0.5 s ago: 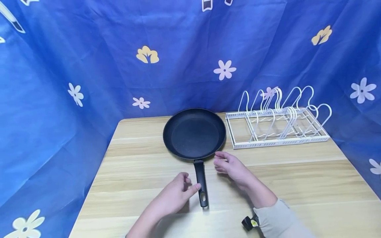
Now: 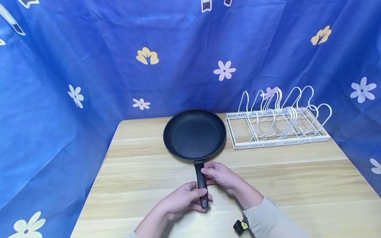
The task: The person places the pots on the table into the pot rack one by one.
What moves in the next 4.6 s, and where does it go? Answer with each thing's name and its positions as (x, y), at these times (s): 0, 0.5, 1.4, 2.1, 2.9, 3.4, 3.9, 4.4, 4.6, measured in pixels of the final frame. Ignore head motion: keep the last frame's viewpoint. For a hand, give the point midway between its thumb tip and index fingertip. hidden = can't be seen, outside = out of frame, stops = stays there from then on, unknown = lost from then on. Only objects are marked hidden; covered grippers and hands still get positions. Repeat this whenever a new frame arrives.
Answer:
black frying pan: (195, 138) (195, 138) (196, 137) (196, 131) (200, 120) (218, 110) (232, 102) (253, 96) (261, 92)
left hand: (198, 192) (199, 189) (198, 192) (198, 194) (203, 198) (207, 198) (208, 189) (213, 183) (218, 183)
right hand: (190, 172) (186, 172) (184, 169) (184, 166) (191, 160) (198, 157) (206, 153) (216, 150) (221, 151)

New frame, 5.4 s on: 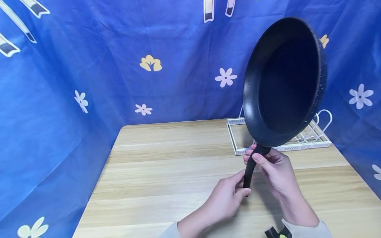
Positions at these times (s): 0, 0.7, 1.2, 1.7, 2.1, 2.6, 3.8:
black frying pan: (284, 89) (288, 90) (271, 98) (263, 108) (260, 113) stops
left hand: (242, 181) (262, 181) (265, 186) (266, 190) (265, 190) (262, 190) (251, 186)
right hand: (242, 152) (257, 149) (254, 150) (252, 153) (251, 154) (250, 156) (247, 160)

